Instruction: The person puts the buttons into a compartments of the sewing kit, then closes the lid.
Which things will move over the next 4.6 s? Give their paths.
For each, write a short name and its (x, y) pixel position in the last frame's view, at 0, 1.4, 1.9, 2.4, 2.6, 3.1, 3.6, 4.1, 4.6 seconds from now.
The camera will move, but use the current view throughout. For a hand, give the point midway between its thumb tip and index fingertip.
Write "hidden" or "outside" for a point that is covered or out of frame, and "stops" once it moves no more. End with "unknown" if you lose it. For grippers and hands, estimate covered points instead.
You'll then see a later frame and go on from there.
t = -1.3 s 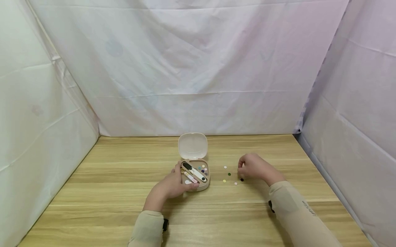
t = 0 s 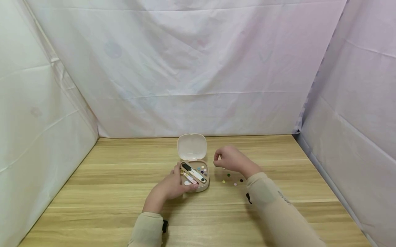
right hand: (216, 164) (206, 164) (217, 164) (230, 177) (234, 182) (237, 187) (237, 188) (237, 187) (234, 186)

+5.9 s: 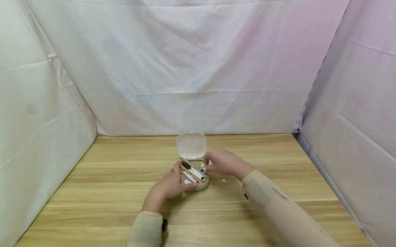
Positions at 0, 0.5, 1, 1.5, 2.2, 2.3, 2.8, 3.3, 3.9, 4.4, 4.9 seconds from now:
right hand: (208, 169) (203, 169) (204, 168) (205, 166) (213, 162) (214, 162) (217, 165) (220, 174) (225, 182) stops

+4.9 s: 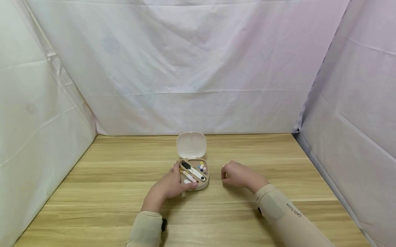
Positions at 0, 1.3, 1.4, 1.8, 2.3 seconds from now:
right hand: (226, 182) (205, 166) (203, 165) (197, 164) unknown

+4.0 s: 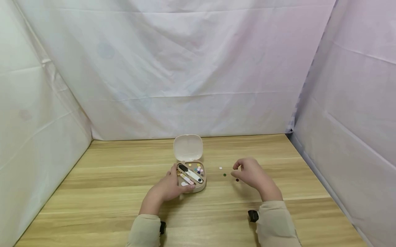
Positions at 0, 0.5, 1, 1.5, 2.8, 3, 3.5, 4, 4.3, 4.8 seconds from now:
right hand: (233, 173) (239, 183) (239, 185) (239, 186) (239, 186) (240, 186) (240, 185) (218, 169) (201, 162) unknown

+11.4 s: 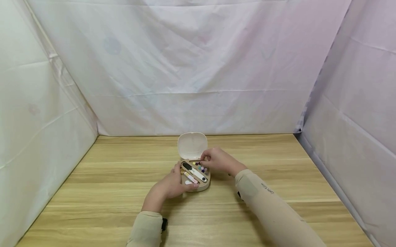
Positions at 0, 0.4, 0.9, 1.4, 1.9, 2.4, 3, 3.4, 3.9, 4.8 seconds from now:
green button: (230, 174) (230, 174) (230, 174) (230, 174) (230, 174) (230, 174) (230, 174) (230, 175) (225, 172) (208, 163)
right hand: (201, 164) (203, 163) (207, 163) (219, 165) (229, 173) (231, 177) (231, 177) (231, 177) (228, 174) (209, 167)

